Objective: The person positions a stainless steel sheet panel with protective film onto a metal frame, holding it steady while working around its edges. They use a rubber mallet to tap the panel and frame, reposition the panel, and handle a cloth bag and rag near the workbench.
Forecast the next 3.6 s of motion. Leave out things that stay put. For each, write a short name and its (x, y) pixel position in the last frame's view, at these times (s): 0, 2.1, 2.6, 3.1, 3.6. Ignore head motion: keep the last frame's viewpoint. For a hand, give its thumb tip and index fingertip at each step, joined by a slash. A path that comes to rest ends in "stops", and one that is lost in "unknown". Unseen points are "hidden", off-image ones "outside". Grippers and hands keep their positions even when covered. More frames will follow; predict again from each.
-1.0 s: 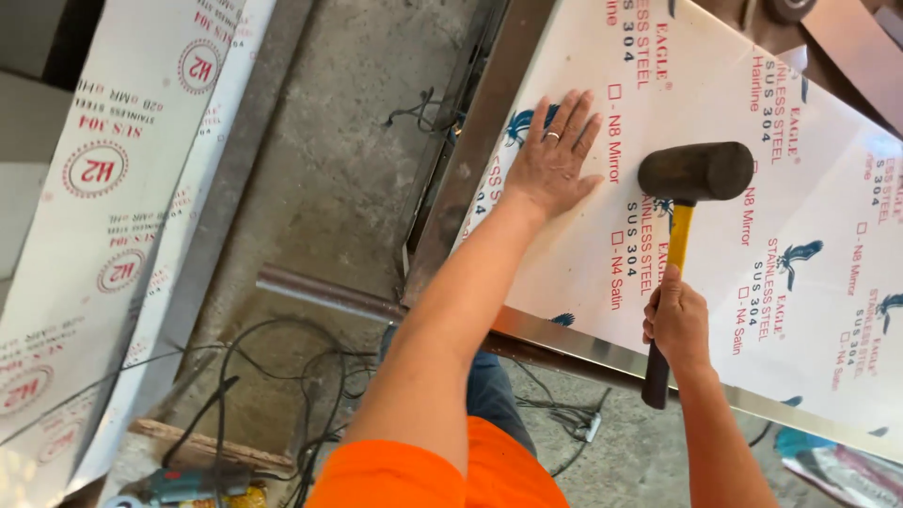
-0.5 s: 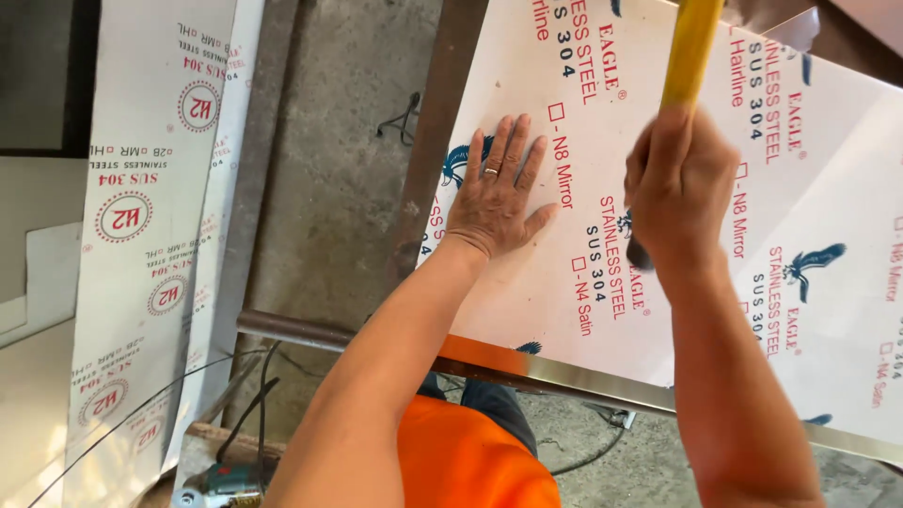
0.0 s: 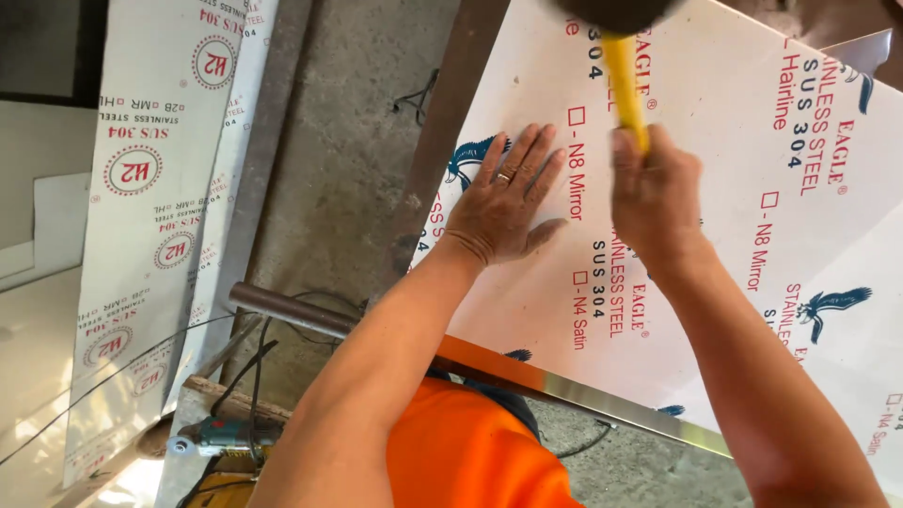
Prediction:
rubber mallet with yellow handle: (624, 85) (408, 318) (382, 258) (392, 233) (352, 290)
stainless steel panel with eagle-print film: (677, 240) hidden (647, 162) (675, 248) (689, 222)
right hand: (624, 119)/(635, 156) (370, 326)/(358, 337) (350, 232)/(320, 235) (372, 198)/(340, 190) (366, 257)/(348, 233)

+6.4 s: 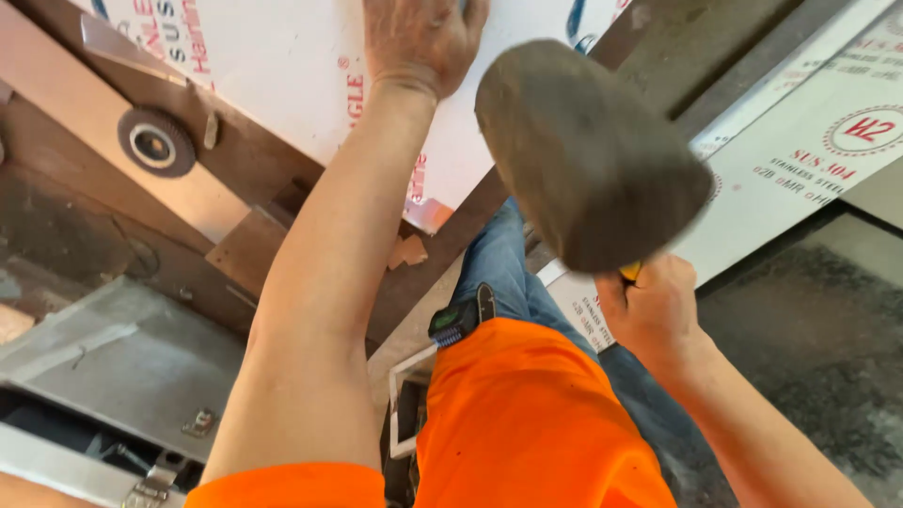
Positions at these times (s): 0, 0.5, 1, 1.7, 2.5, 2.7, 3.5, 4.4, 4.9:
rubber mallet with yellow handle: (621, 240) (516, 230) (507, 270) (616, 142) outside outside outside outside (893, 4)
right hand: (591, 236)/(616, 249) (551, 265)/(579, 268) (540, 302)/(564, 292) (646, 182)/(680, 192) (889, 165)/(900, 184) outside (862, 11)/(882, 35) outside (784, 11)/(790, 38)

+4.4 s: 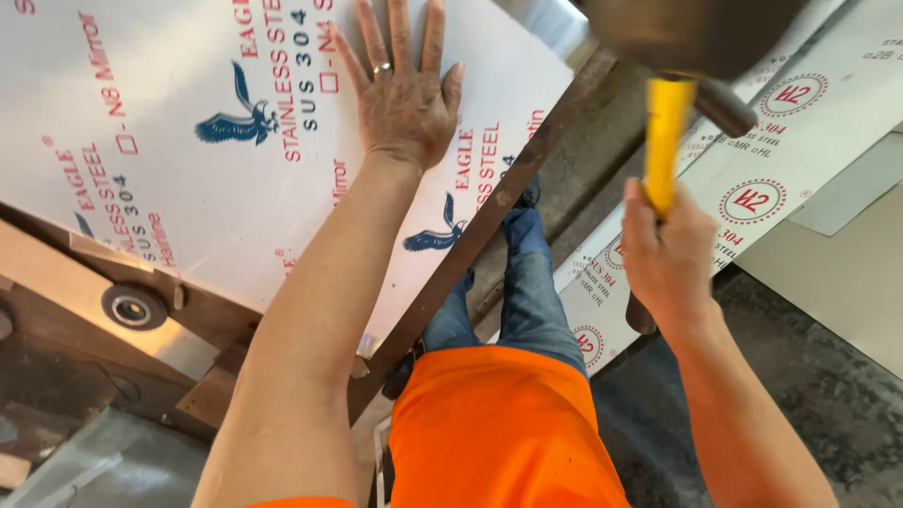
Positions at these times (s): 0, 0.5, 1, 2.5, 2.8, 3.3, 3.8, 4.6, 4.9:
rubber mallet with yellow handle: (666, 134) (650, 258) (550, 231) (551, 345) (512, 266) (571, 215) (688, 161) (430, 146) (275, 321)
stainless steel panel with eagle-print film: (240, 127) (214, 160) (244, 226) (337, 262) (278, 208) (165, 78) (184, 69) (138, 123) (138, 123)
left hand: (459, 66)/outside (455, 70)/(430, 12) (418, 137)/(401, 109) (340, 211)/(322, 181) (337, 218)/(294, 172) (358, 135)/(277, 92) outside (455, 283)/(425, 249) (273, 393)/(256, 382)
right hand: (622, 190)/(632, 217) (569, 257)/(583, 264) (538, 273)/(555, 282) (453, 388)/(480, 380) (497, 342)/(521, 341) (594, 269)/(621, 264) (728, 182)/(764, 190) (488, 268)/(496, 238) (389, 446)/(373, 419)

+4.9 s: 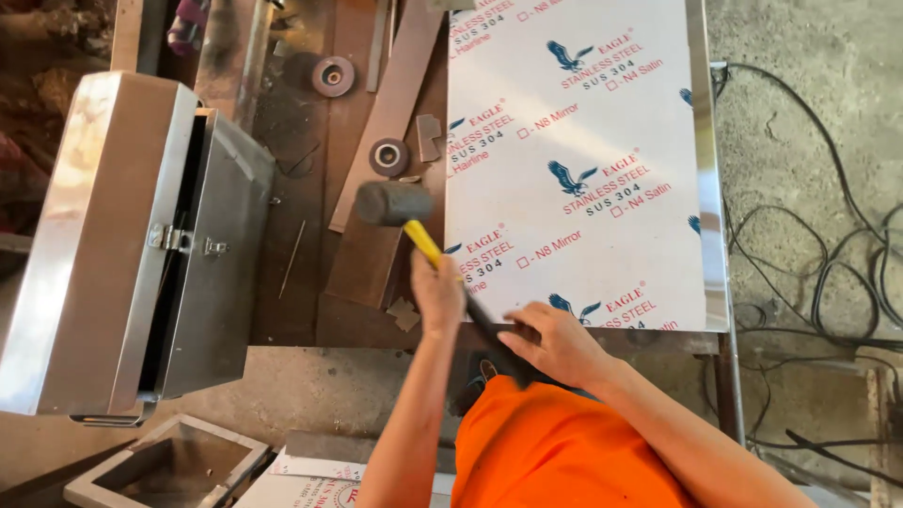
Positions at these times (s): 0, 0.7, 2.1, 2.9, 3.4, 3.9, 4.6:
rubber mallet with yellow handle: (425, 246) (327, 250) (326, 301) stops
stainless steel panel with eagle-print film: (578, 141) (578, 141) (592, 161) (571, 57) outside stops
shiny steel strip with partial film: hidden hidden hidden outside outside outside (298, 17)
rusty rectangular metal block: (364, 264) (364, 264) (381, 236) (339, 249) stops
left hand: (448, 257)/(440, 244) (338, 268)/(318, 247) (410, 242)/(363, 205) (406, 58)/(380, 50) outside outside/(313, 1) outside
right hand: (507, 339)/(508, 321) (641, 374)/(648, 368) (672, 321)/(690, 306) (531, 147)/(565, 117) (532, 142)/(568, 116) (531, 146)/(568, 121) (530, 153)/(569, 131)

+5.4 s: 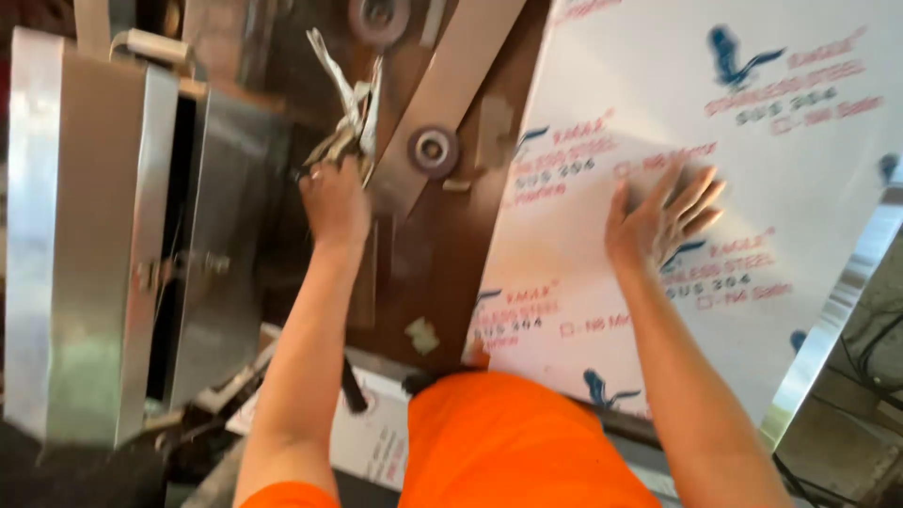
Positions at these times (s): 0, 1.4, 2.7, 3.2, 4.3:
stainless steel panel with eagle-print film: (691, 183) (721, 142) (696, 243) (645, 342) (636, 344)
metal locking pliers: (348, 120) (337, 140) stops
long flat metal strip: (451, 85) (405, 24) stops
dark round grinding wheel: (433, 150) (388, 126) stops
left hand: (357, 176)/(352, 171) (429, 151)/(418, 132) (526, 348)/(494, 310) (475, 354)/(451, 332) (469, 339)/(464, 326)
right hand: (620, 187)/(684, 161) (623, 185)/(687, 160) (707, 437)/(760, 433) (758, 460)/(778, 456) (660, 458)/(659, 448)

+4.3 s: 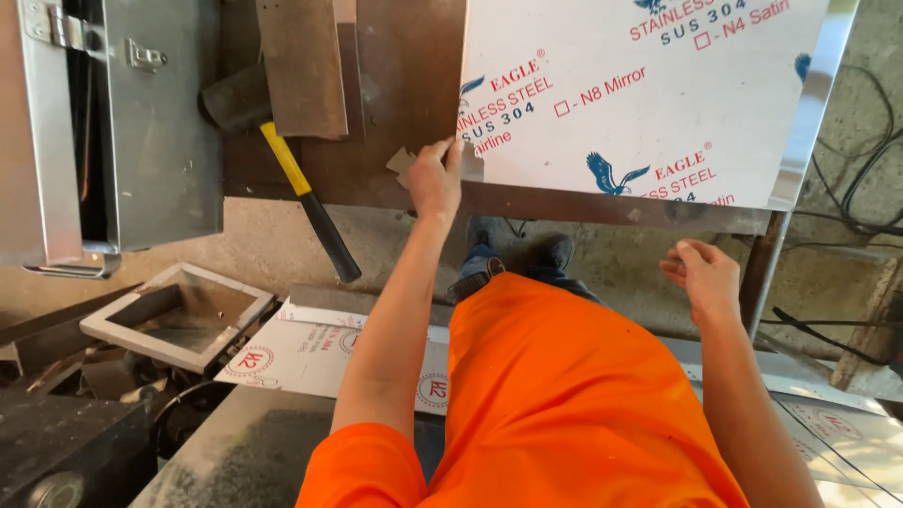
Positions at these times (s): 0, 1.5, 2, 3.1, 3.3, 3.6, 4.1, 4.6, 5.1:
stainless steel panel with eagle-print film: (642, 92) (735, 7) outside outside outside outside outside outside outside
left hand: (462, 145)/(454, 139) (733, 210)/(712, 160) (799, 185)/(794, 127) (813, 158)/(811, 110) (833, 91)/(831, 39) outside outside outside outside
right hand: (683, 246)/(679, 243) (789, 322)/(778, 315) (801, 356)/(787, 353) outside/(897, 233) outside outside outside outside outside

